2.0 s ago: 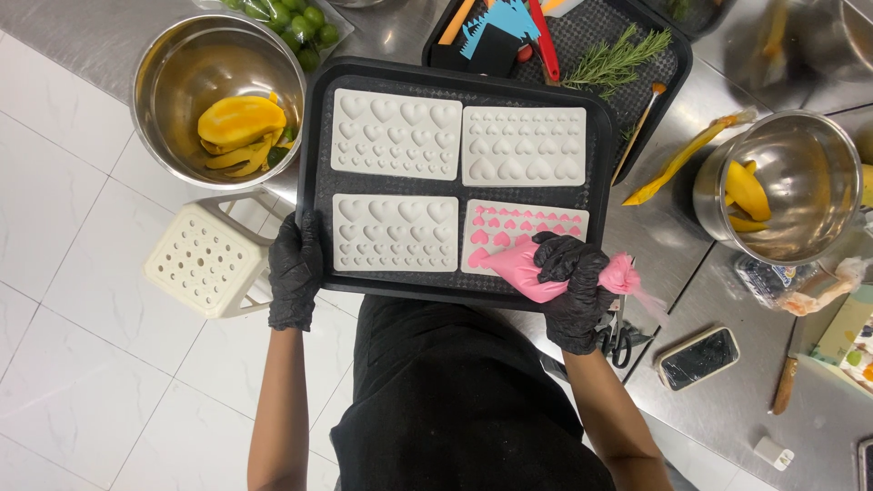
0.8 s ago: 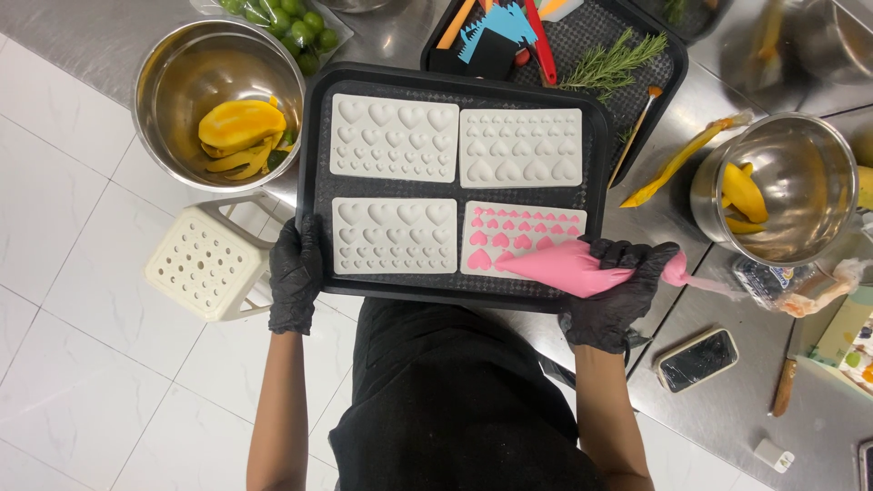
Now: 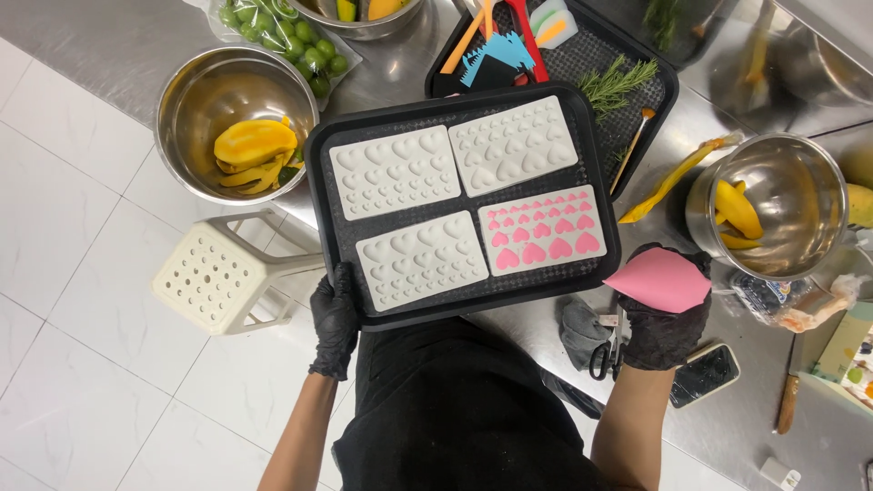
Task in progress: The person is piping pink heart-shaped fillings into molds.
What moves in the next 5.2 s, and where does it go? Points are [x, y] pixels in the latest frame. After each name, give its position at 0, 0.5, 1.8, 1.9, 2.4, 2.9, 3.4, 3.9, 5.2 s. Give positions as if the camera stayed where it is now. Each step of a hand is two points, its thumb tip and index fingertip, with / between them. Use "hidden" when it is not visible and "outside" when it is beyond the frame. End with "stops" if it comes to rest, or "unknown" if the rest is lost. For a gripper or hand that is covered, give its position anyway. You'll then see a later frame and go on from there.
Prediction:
pink piping bag: [660, 280] [560, 264] [517, 242] [517, 242] [510, 242] [510, 243] [511, 246] [519, 252] [520, 239]
black tray with white heart molds: [464, 203] [479, 195] [496, 194] stops
left hand: [344, 269]/[357, 279] [374, 280]/[390, 285] [397, 291]/[400, 282] [397, 291]/[400, 281] [394, 286]/[399, 281] stops
right hand: [632, 267]/[637, 263] [643, 236]/[622, 233] [556, 224]/[543, 238] [550, 225]/[540, 238] [540, 227]/[527, 240] [536, 234]/[529, 243] [537, 233]/[531, 246] [551, 239]/[543, 253] [542, 229]/[534, 237]

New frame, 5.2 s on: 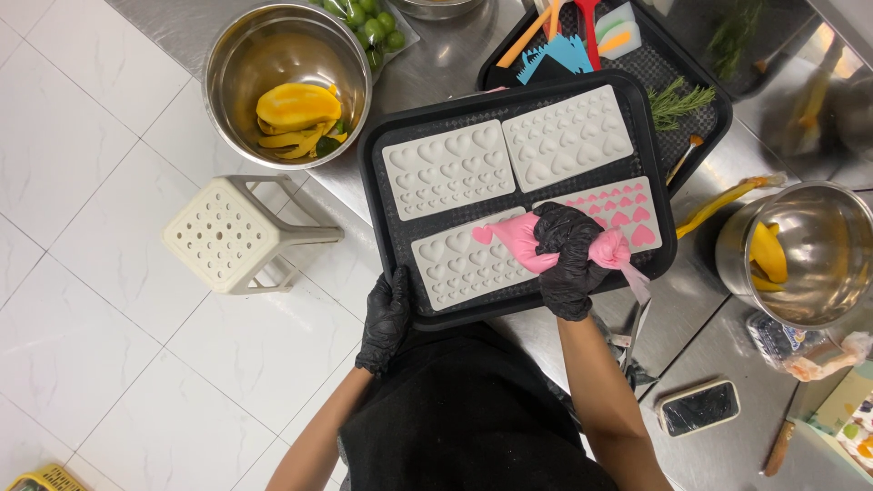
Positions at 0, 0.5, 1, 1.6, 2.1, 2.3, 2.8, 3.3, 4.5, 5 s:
pink piping bag: [543, 241] [545, 242] [547, 249] [558, 246] [580, 236] [588, 236] [574, 243] [567, 242] [559, 244] [559, 249]
right hand: [568, 233]/[557, 240] [577, 235]/[561, 245] [576, 243]/[561, 255] [607, 233]/[588, 244] [668, 218]/[638, 238] [678, 222]/[651, 233] [634, 228]/[621, 238] [616, 229]/[598, 242] [604, 234]/[588, 244] [603, 237]/[588, 249]

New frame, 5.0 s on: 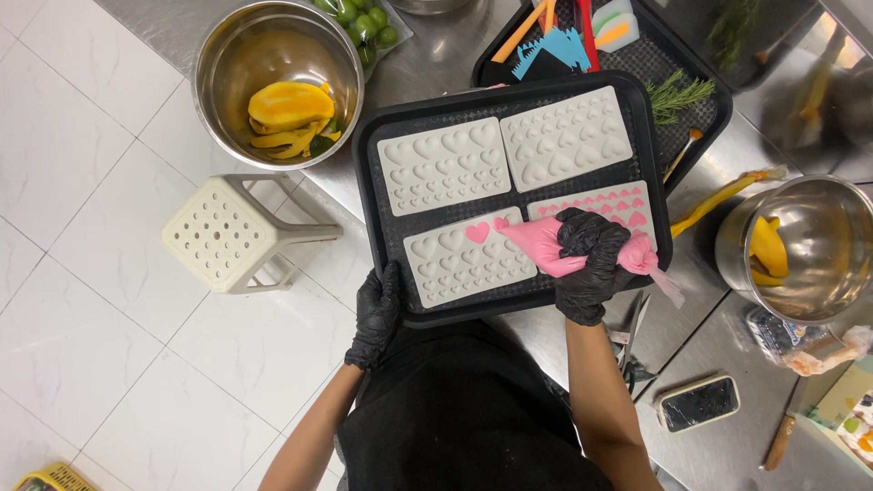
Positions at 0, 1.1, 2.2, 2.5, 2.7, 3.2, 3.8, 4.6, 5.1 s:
pink piping bag: [558, 245] [566, 250] [567, 240] [569, 239] [570, 239] [570, 246] [571, 250] [575, 239] [534, 241]
right hand: [602, 234]/[588, 246] [614, 240]/[598, 250] [609, 234]/[587, 238] [617, 233]/[591, 237] [614, 236]/[593, 240] [617, 235]/[594, 245] [625, 237]/[609, 253] [666, 218]/[641, 238] [602, 217]/[577, 241]

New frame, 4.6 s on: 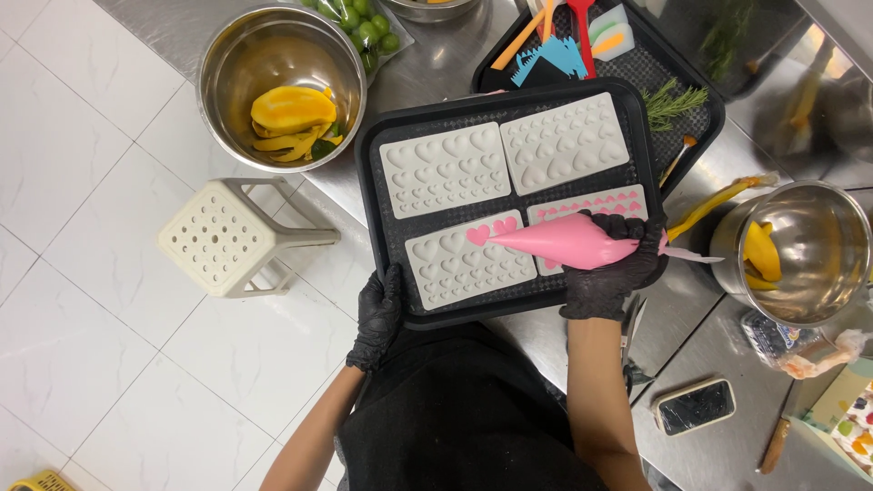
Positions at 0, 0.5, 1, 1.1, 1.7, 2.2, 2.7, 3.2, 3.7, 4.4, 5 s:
pink piping bag: [573, 243] [533, 244] [508, 252] [506, 252] [506, 252] [509, 255] [511, 261] [513, 259] [511, 253] [514, 254] [516, 260]
right hand: [662, 223]/[637, 242] [600, 221]/[575, 244] [552, 238]/[536, 254] [548, 232]/[533, 250] [544, 236]/[533, 256] [551, 237]/[533, 252] [556, 242]/[538, 258] [551, 243]/[541, 257] [549, 240]/[537, 257] [551, 247]/[536, 257] [559, 248]/[545, 261]

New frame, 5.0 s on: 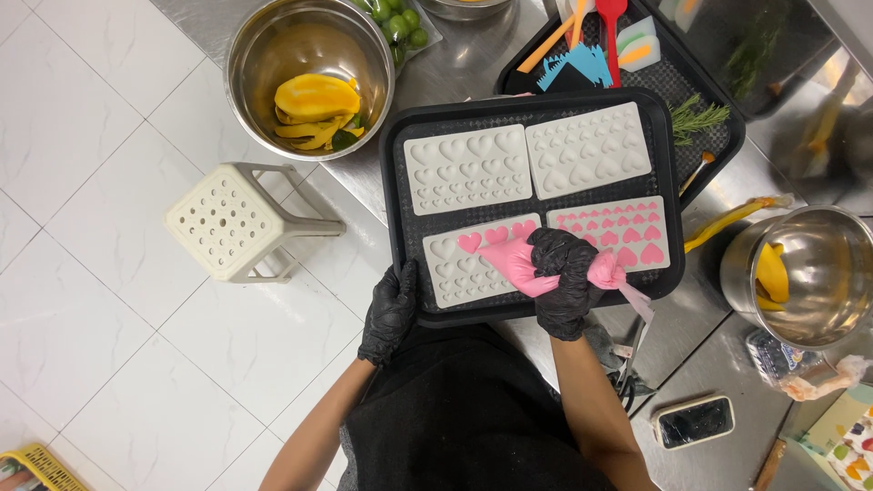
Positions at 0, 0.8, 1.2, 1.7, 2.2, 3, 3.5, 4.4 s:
pink piping bag: [529, 263] [542, 246] [498, 259] [490, 263] [488, 264] [495, 270] [495, 266] [501, 260]
right hand: [574, 254]/[557, 266] [625, 214]/[598, 236] [547, 236]/[534, 258] [523, 255]/[512, 268] [517, 251]/[511, 268] [526, 258]/[516, 276] [525, 249]/[516, 267] [530, 252]/[519, 265]

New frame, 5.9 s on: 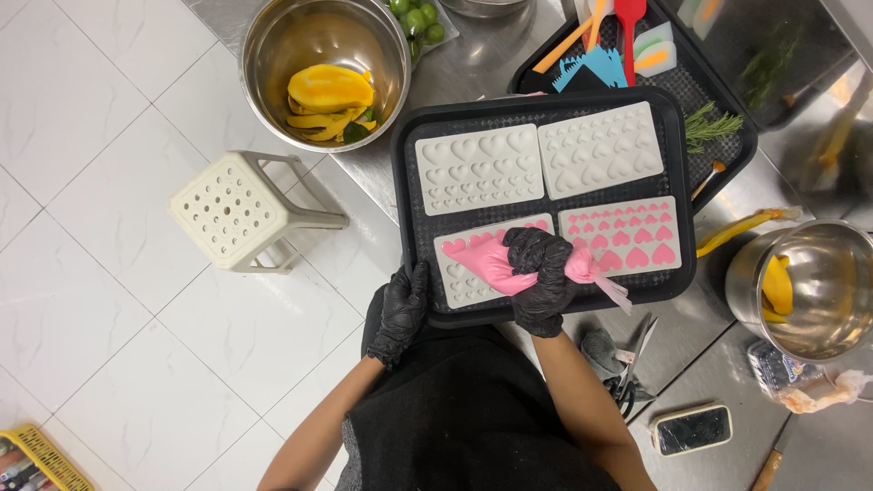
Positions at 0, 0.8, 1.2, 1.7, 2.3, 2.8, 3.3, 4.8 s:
pink piping bag: [507, 263] [529, 249] [562, 255] [522, 277] [503, 289] [500, 290] [507, 296] [510, 298]
right hand: [554, 247]/[534, 264] [618, 219]/[583, 249] [643, 223]/[622, 254] [595, 255]/[573, 279] [537, 283]/[526, 298] [533, 283]/[522, 301] [535, 288]/[528, 301] [547, 290]/[531, 303]

